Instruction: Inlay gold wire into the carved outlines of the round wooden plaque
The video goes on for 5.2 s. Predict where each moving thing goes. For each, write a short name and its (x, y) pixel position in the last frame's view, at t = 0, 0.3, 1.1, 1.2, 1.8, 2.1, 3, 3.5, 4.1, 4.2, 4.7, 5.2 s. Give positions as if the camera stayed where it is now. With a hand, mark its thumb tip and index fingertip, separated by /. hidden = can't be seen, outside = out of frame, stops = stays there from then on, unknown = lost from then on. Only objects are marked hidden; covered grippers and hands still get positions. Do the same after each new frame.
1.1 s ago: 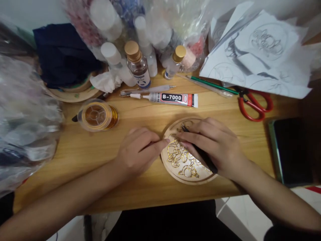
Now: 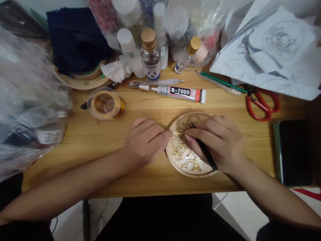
black tweezers: (204, 147) (220, 142) (225, 140) (226, 140) (205, 146) (205, 146) (204, 149) (202, 150) (201, 155) (202, 156) (203, 157) (203, 153)
short piece of gold wire: (178, 134) (177, 129) (178, 128) (178, 128) (179, 135) (178, 131) (179, 135) (179, 138) (177, 142) (177, 142) (177, 141) (178, 139)
left hand: (169, 135)/(171, 136) (169, 135)/(173, 136) (166, 135)/(175, 131) (166, 136)/(176, 132) (164, 135)/(177, 135) (167, 136)/(175, 134) (171, 138)/(175, 136) (172, 140)/(175, 136) (172, 143)/(167, 145) (172, 143)/(167, 145) (171, 143)/(169, 145) (171, 144)/(171, 143)
right hand: (188, 136)/(188, 134) (199, 134)/(197, 123) (201, 133)/(201, 123) (202, 132)/(202, 122) (188, 139)/(186, 133) (189, 137)/(187, 134) (187, 141)/(186, 138) (185, 141)/(185, 138) (183, 143)/(184, 142) (183, 144)/(184, 143) (183, 144)/(187, 146) (184, 140)/(185, 140)

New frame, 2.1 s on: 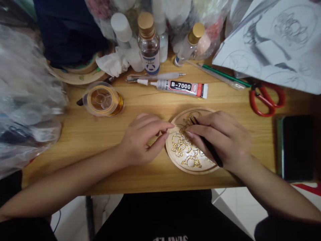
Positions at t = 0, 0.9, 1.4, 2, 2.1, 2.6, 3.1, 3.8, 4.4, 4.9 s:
black tweezers: (207, 143) (206, 146) (203, 146) (203, 152) (204, 153) (204, 154) (205, 149) (231, 122) (219, 115) (217, 113)
short piece of gold wire: (179, 128) (179, 132) (180, 135) (177, 138) (177, 139) (177, 137) (178, 135) (179, 128) hidden hidden
left hand: (167, 133)/(176, 130) (171, 134)/(175, 132) (172, 136)/(175, 133) (172, 140)/(167, 142) (172, 140)/(167, 142) (171, 140)/(169, 142) (171, 141)/(171, 139) (167, 135)/(177, 134) (163, 124)/(170, 122) (163, 124)/(171, 123)
right hand: (190, 134)/(188, 130) (188, 137)/(187, 134) (185, 137)/(185, 134) (183, 140)/(184, 139) (183, 140)/(184, 140) (184, 140)/(187, 143) (185, 137)/(186, 137) (207, 115)/(203, 113) (199, 114)/(196, 109) (198, 111)/(195, 108)

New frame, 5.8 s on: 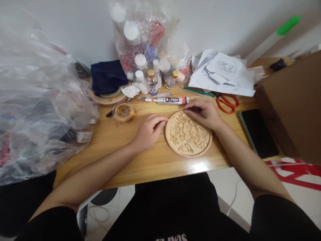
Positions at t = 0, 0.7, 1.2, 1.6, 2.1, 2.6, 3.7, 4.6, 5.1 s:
black tweezers: (196, 111) (196, 111) (196, 112) (196, 111) (222, 106) (200, 110) (200, 121) (188, 124) (188, 124)
left hand: (164, 122)/(169, 122) (164, 122)/(170, 122) (164, 123)/(169, 123) (165, 123)/(170, 123) (157, 112)/(161, 111) (166, 123)/(169, 124) (166, 125)/(168, 124) (165, 126)/(168, 125) (167, 128)/(169, 125)
right hand: (185, 112)/(184, 111) (185, 112)/(184, 111) (185, 112)/(184, 111) (185, 112)/(184, 111) (204, 101)/(198, 103) (185, 108)/(183, 101) (186, 125)/(185, 116) (178, 126)/(174, 122) (178, 125)/(174, 122)

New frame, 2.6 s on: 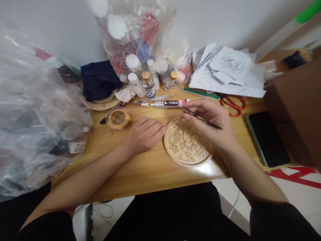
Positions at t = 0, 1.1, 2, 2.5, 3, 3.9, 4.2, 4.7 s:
black tweezers: (202, 119) (202, 130) (189, 132) (188, 132) (188, 131) (199, 124) (197, 127) (189, 131)
right hand: (184, 117)/(182, 108) (186, 133)/(184, 123) (177, 133)/(173, 130) (177, 133)/(172, 130) (176, 132)/(173, 129) (184, 126)/(182, 121) (182, 128)/(179, 124) (177, 133)/(174, 129)

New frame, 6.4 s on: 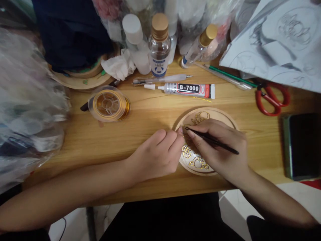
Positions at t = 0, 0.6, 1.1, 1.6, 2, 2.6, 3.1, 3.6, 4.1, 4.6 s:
black tweezers: (211, 140) (211, 140) (212, 137) (213, 136) (209, 139) (216, 135) (213, 136) (212, 138) (212, 137) (236, 139)
left hand: (182, 142)/(180, 135) (181, 142)/(182, 130) (181, 141)/(182, 129) (180, 141)/(182, 128) (180, 142)/(181, 130) (178, 140)/(181, 129) (179, 141)/(181, 130) (181, 143)/(181, 131) (179, 140)/(182, 128) (181, 141)/(183, 128)
right hand: (190, 135)/(189, 133) (190, 137)/(186, 132) (191, 133)/(189, 131) (190, 132)/(190, 131) (189, 133)/(188, 133) (194, 132)/(193, 131) (191, 130)/(190, 131) (191, 132)/(190, 131) (191, 133)/(189, 131) (206, 132)/(205, 129)

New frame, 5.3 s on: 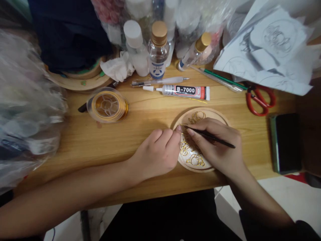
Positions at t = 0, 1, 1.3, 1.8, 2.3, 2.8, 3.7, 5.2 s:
black tweezers: (209, 137) (209, 136) (208, 136) (208, 137) (211, 134) (212, 127) (209, 138) (212, 127)

